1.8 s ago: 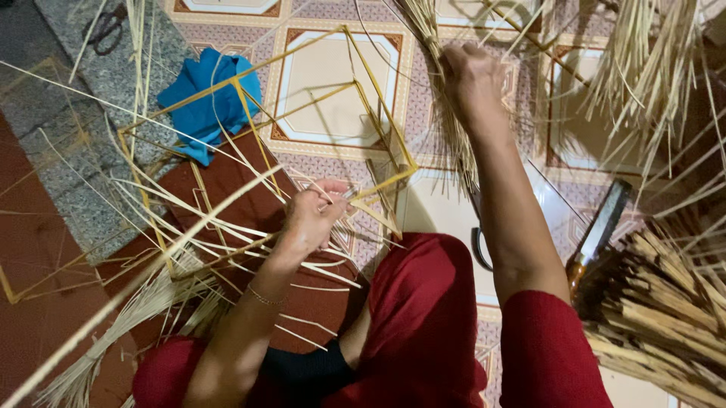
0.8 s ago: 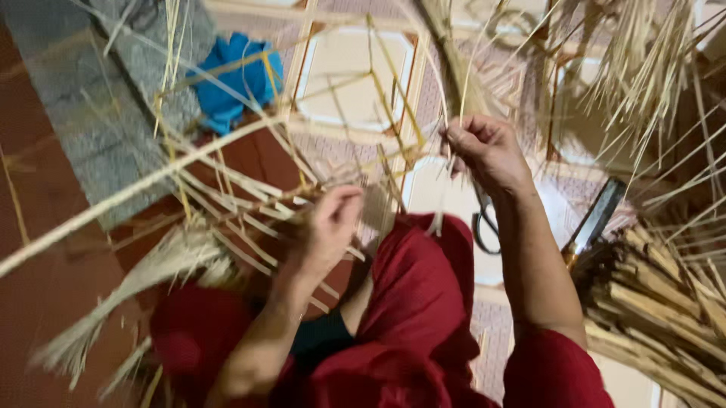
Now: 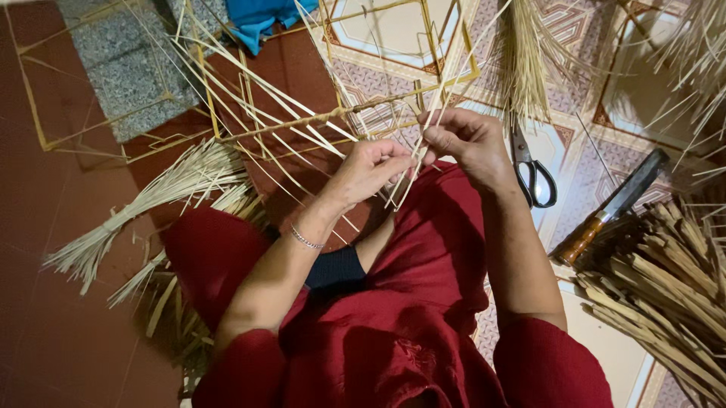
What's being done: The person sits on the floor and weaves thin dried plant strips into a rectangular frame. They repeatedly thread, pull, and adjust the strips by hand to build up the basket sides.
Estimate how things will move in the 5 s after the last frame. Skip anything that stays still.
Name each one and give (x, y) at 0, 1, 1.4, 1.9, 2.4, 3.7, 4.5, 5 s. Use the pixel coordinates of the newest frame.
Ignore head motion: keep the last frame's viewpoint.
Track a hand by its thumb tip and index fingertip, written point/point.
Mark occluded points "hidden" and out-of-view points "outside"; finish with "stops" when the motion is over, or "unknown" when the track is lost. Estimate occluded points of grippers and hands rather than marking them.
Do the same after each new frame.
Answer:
small bunch of thin pale strips: (437, 102) (445, 91) (435, 107) (415, 111) (406, 58) (386, 56) (384, 53) (385, 61)
flat tan binding strip: hidden hidden hidden hidden hidden (415, 124) (441, 34) (428, 56)
left hand: (411, 161)/(413, 165) (415, 184)/(413, 188) (413, 176)/(416, 165) (418, 164)/(417, 172) outside/(403, 18) (401, 90)/(399, 91) (404, 95)/(404, 99) (403, 104)/(407, 98)
right hand: (432, 132)/(426, 122) (434, 146)/(418, 132) (428, 169)/(418, 168) (415, 185)/(400, 188) (431, 149)/(413, 152) (436, 135)/(428, 146) (497, 20)/(455, 23) (423, 119)/(418, 116)

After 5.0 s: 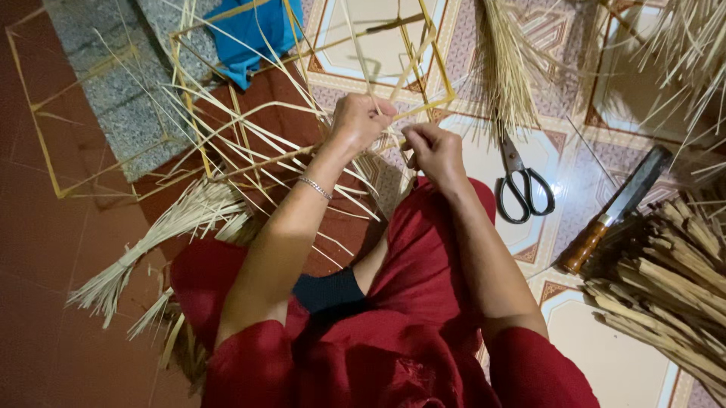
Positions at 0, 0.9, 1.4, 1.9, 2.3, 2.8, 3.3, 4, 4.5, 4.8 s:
small bunch of thin pale strips: (368, 79) (367, 77) (367, 78) (366, 74) (366, 74) (391, 73) (364, 70) (365, 63) (373, 57) (380, 56)
flat tan binding strip: (408, 70) (415, 63) (414, 62) (415, 60) (415, 62) (414, 63) (412, 82) (409, 112) (404, 94) (416, 88)
right hand: (409, 132)/(404, 129) (404, 141)/(403, 148) (408, 151)/(412, 148) (412, 130)/(411, 123) (386, 152)/(397, 137) (381, 147)/(405, 132) (386, 147)/(395, 146) (423, 109)/(441, 108) (421, 51)/(417, 40) (415, 127)/(415, 113)

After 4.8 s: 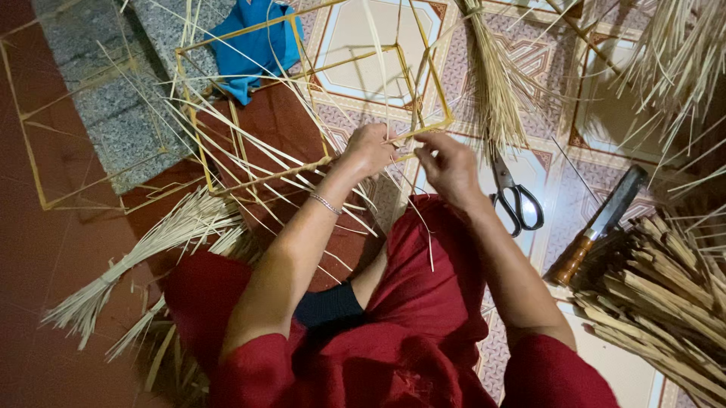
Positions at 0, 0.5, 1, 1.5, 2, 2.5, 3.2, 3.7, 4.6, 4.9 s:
yellow rectangular wire basket frame: (312, 91) (314, 90) (315, 89) (315, 87) (316, 92) (299, 90) (300, 89) (296, 94) (298, 93) (302, 86)
small bunch of thin pale strips: (383, 82) (376, 87) (367, 91) (402, 90) (389, 94) (357, 98) (347, 93) (345, 93) (344, 95) (349, 90)
small bunch of thin pale strips: hidden hidden hidden hidden hidden hidden hidden hidden (475, 209) (421, 228)
flat tan binding strip: (417, 113) (401, 148) (420, 153) (440, 142) (407, 124) (397, 160) (415, 167) (417, 170) (418, 175) (416, 164)
left hand: (395, 151)/(396, 144) (400, 152)/(395, 137) (399, 145)/(389, 120) (396, 144)/(402, 127) (396, 144)/(405, 140) (375, 145)/(375, 131) (375, 143)/(388, 135) (375, 146)/(386, 139) (381, 144)/(390, 141) (428, 212)/(423, 217)
right hand: (416, 150)/(417, 136) (401, 154)/(402, 139) (443, 167)/(453, 179) (455, 65)/(422, 80) (429, 142)/(432, 136) (404, 175)/(415, 176) (486, 142)/(488, 145) (512, 118)/(510, 124) (470, 233)/(466, 228) (410, 264)/(409, 260)

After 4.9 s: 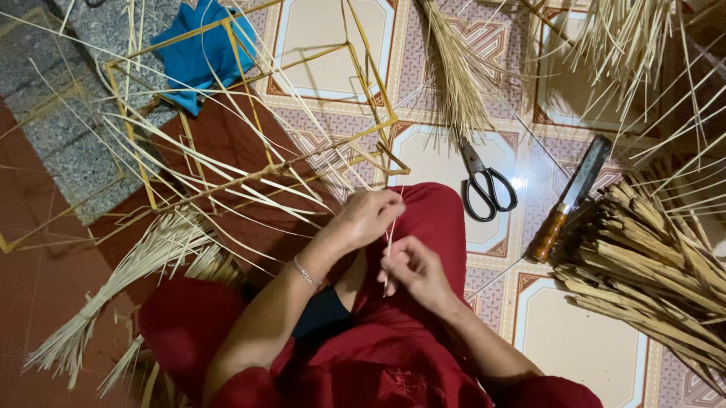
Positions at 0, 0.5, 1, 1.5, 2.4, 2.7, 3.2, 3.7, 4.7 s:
tied bundle of thin straw strips: (451, 59) (451, 59) (451, 59) (451, 59) (430, 72) (435, 62) (410, 89) stops
small bunch of thin pale strips: (394, 221) (343, 196) (351, 167) (386, 192) (349, 240) (208, 183) (259, 128) (257, 123) (320, 94)
flat tan binding strip: (380, 165) (380, 165) (380, 165) (380, 165) (380, 165) (380, 165) (380, 165) (380, 165) (362, 155)
left hand: (399, 205)/(395, 210) (343, 210)/(350, 202) (352, 202)/(357, 193) (389, 183)/(394, 173) (338, 277)/(346, 270) (241, 253)/(247, 247) (304, 152)/(306, 147) (324, 168)/(323, 159) (318, 85)/(325, 78)
right hand: (386, 258)/(386, 255) (423, 136)/(423, 134) (422, 124)/(425, 132) (433, 151)/(432, 160) (432, 141)/(448, 108) (451, 118)/(466, 92) (425, 167)/(383, 160) (367, 189)/(357, 181) (378, 171)/(379, 171)

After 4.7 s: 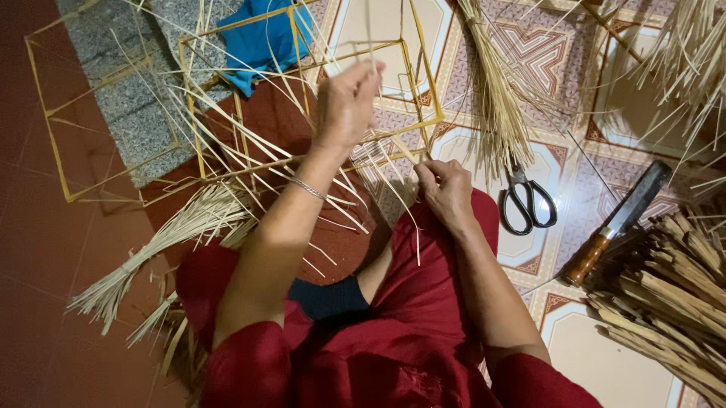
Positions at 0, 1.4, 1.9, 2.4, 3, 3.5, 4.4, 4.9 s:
small bunch of thin pale strips: (375, 85) (374, 95) (382, 96) (387, 97) (392, 104) (390, 101) (363, 98) (354, 108)
flat tan binding strip: (406, 151) (426, 92) (378, 100) (403, 157) (397, 158) (414, 145) (433, 83) (434, 82)
left hand: (376, 76)/(383, 69) (401, 126)/(398, 114) (403, 133)/(406, 126) (404, 129)/(401, 130) (403, 136)/(406, 133) (402, 146)/(401, 125) (396, 146)/(403, 142) (397, 151)/(399, 145)
right hand: (420, 169)/(421, 169) (453, 40)/(414, 72) (410, 157)/(416, 146) (406, 157)/(412, 152) (399, 160)/(403, 158) (425, 149)/(436, 147) (427, 101)/(440, 104) (411, 166)/(417, 125)

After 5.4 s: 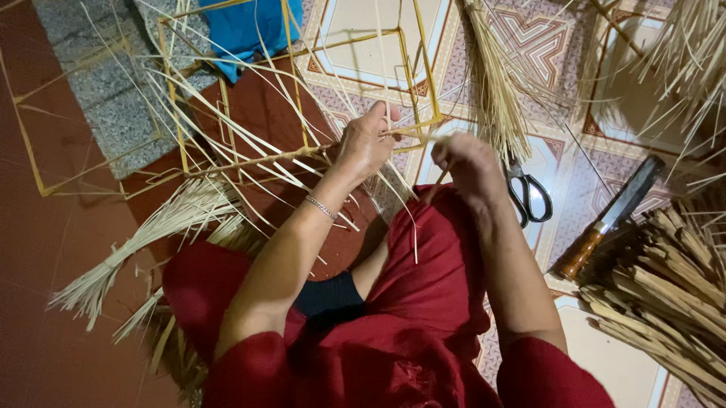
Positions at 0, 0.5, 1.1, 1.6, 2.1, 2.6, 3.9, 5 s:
tied bundle of thin straw strips: (491, 75) (491, 75) (491, 75) (491, 75) (491, 75) (491, 75) (479, 78) (552, 78)
small bunch of thin pale strips: (385, 85) (347, 92) (348, 98) (346, 99) (344, 102) (370, 70) (364, 78) (364, 78)
flat tan binding strip: (429, 138) (434, 91) (410, 152) (408, 141) (415, 147) (424, 160) (418, 147) (418, 147)
single thin pale strip: hidden hidden hidden hidden hidden hidden (446, 208) (487, 147)
left hand: (394, 139)/(396, 120) (402, 136)/(409, 125) (396, 143)/(408, 136) (394, 135)/(401, 132) (397, 137)/(407, 126) (398, 133)/(412, 126) (460, 173)/(463, 172) (477, 166)/(482, 160)
right hand: (451, 142)/(448, 154) (463, 66)/(427, 87) (423, 150)/(419, 142) (409, 149)/(419, 130) (411, 154)/(425, 158) (574, 108)/(574, 92) (505, 152)/(520, 141) (545, 96)/(541, 110)

